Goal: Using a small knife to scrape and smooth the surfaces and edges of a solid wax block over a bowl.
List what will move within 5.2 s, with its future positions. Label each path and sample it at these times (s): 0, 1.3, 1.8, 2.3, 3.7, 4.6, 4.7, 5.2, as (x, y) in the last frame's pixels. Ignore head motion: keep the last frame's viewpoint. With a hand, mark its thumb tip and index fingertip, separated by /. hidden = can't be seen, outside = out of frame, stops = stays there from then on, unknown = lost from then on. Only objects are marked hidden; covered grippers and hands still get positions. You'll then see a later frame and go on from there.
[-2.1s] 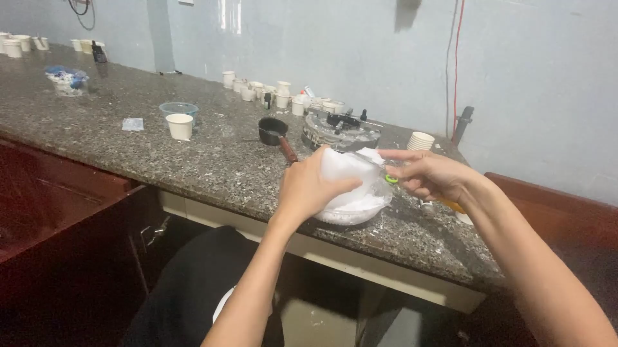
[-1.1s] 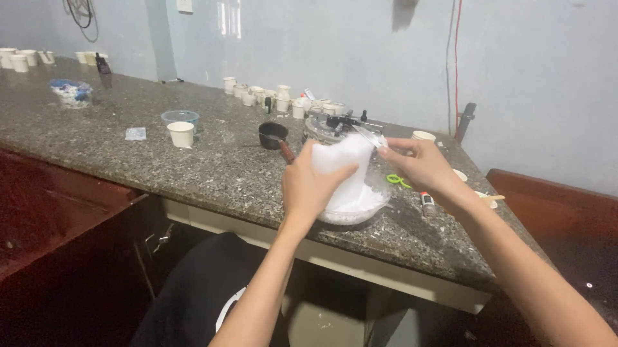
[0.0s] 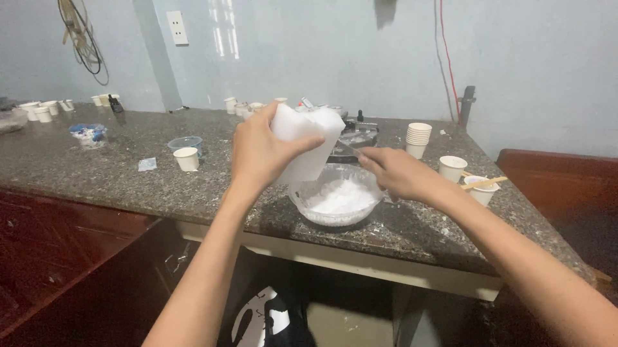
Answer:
white wax block: (307, 140) (313, 160) (313, 163) (313, 168) (308, 167) (313, 173) (317, 174) (297, 157)
small knife with orange handle: (386, 166) (361, 171) (363, 169) (361, 175) (359, 179) (360, 181) (361, 178) (358, 171)
left hand: (320, 142)/(290, 116) (317, 177)/(308, 147) (318, 180)/(310, 149) (319, 186)/(311, 152) (316, 187)/(305, 153) (310, 191)/(310, 156) (313, 192)/(314, 158) (309, 174)/(293, 140)
right hand: (360, 158)/(358, 156) (337, 157)/(338, 147) (340, 152)/(335, 149) (338, 160)/(335, 151) (338, 157)/(335, 151) (342, 160)/(334, 154) (342, 158)/(336, 152) (343, 149)/(340, 148)

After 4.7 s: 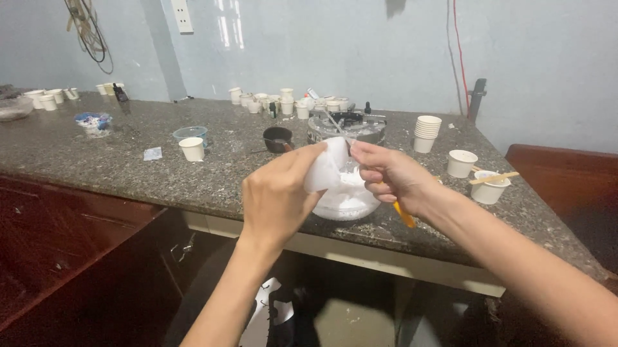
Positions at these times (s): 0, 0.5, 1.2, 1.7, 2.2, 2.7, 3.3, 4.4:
white wax block: (324, 166) (306, 147) (311, 145) (314, 149) (325, 152) (313, 152) (318, 155) (325, 145)
small knife with orange handle: (369, 171) (366, 163) (355, 172) (351, 173) (355, 172) (352, 169) (351, 173) (364, 168)
left hand: (320, 184)/(323, 149) (316, 166)/(300, 129) (325, 162)/(301, 131) (325, 164)/(301, 137) (332, 167)/(314, 137) (327, 170)/(304, 136) (331, 169)/(309, 139) (333, 163)/(312, 129)
right hand: (351, 150)/(344, 144) (352, 141)/(348, 140) (338, 161)/(335, 137) (338, 161)/(336, 136) (341, 151)/(343, 133) (339, 156)/(339, 140) (340, 158)/(336, 140) (348, 151)/(340, 143)

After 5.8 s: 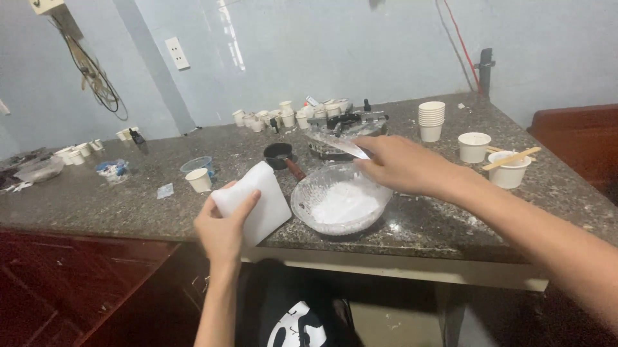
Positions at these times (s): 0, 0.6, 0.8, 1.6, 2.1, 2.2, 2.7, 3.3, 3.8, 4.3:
white wax block: (254, 202) (261, 196) (267, 191) stops
small knife with orange handle: (375, 158) (371, 161) (371, 164) (373, 157) (372, 158) (378, 151) (388, 117) (382, 108) (386, 114) (385, 149)
left hand: (263, 193)/(236, 186) (275, 196)/(244, 192) (276, 194)/(251, 185) (271, 286)/(265, 275) (275, 275)/(274, 271) (285, 227)/(279, 229) (217, 290)/(210, 267) (269, 304)/(240, 280) (267, 312)/(269, 289) (275, 200)/(234, 165)
right hand: (357, 160)/(353, 142) (349, 171)/(347, 160) (354, 174)/(347, 158) (351, 172)/(336, 146) (352, 170)/(340, 143) (353, 161)/(342, 134) (365, 127)/(367, 101) (362, 121)/(357, 91) (363, 128)/(359, 97) (367, 168)/(359, 153)

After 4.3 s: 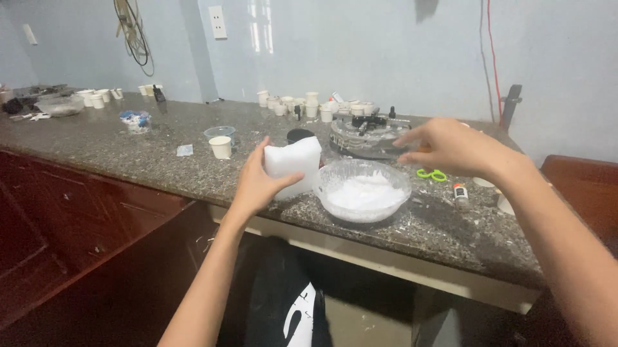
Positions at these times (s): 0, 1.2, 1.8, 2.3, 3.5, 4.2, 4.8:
white wax block: (294, 167) (349, 148) (359, 170) (364, 164) (359, 172) (369, 178) (374, 182)
small knife with orange handle: (417, 149) (422, 147) (424, 150) (420, 149) (411, 167) (408, 170) (417, 178)
left hand: (301, 175)/(267, 136) (356, 169)/(354, 126) (377, 180)/(364, 151) (386, 160)/(356, 148) (369, 162)/(345, 147) (380, 171)/(352, 163) (384, 188)/(351, 156)
right hand: (398, 162)/(391, 148) (411, 154)/(412, 143) (417, 156)/(420, 147) (408, 156)/(409, 146) (405, 163)/(399, 156) (400, 168)/(392, 159) (409, 176)/(398, 161)

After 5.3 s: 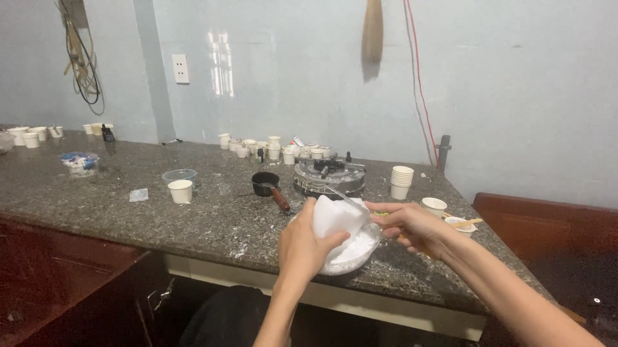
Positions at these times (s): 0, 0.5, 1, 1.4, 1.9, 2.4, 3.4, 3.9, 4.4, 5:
small knife with orange handle: (379, 219) (382, 218) (379, 218) (379, 221) (377, 214) (389, 209) (375, 224) (384, 219) (380, 224) (382, 224)
right hand: (371, 218)/(366, 207) (373, 219)/(367, 206) (369, 216)/(365, 205) (368, 218)/(361, 206) (371, 216)/(367, 199) (377, 203)/(371, 199) (363, 218)/(355, 209) (371, 214)/(365, 206) (366, 221)/(360, 208) (371, 220)/(359, 209)

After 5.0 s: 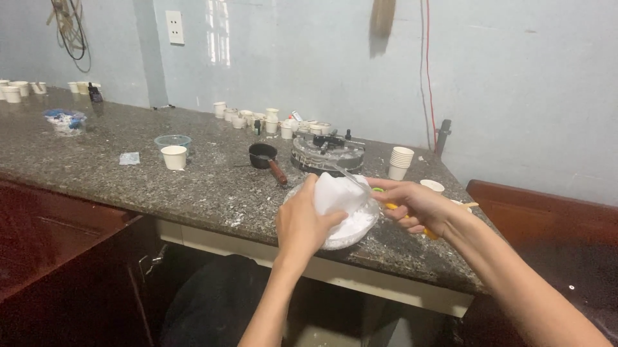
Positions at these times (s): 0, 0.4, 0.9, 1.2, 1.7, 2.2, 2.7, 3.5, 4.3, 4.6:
small knife with orange handle: (383, 200) (384, 200) (384, 199) (385, 196) (387, 195) (395, 197) (409, 196) (413, 199) (399, 200) (403, 195)
right hand: (373, 195)/(361, 184) (376, 195)/(364, 184) (374, 194)/(363, 182) (375, 193)/(367, 184) (367, 187)/(361, 170) (383, 192)/(377, 198) (410, 200)/(384, 190) (411, 203)/(389, 196) (401, 204)/(379, 192) (399, 198)/(380, 195)

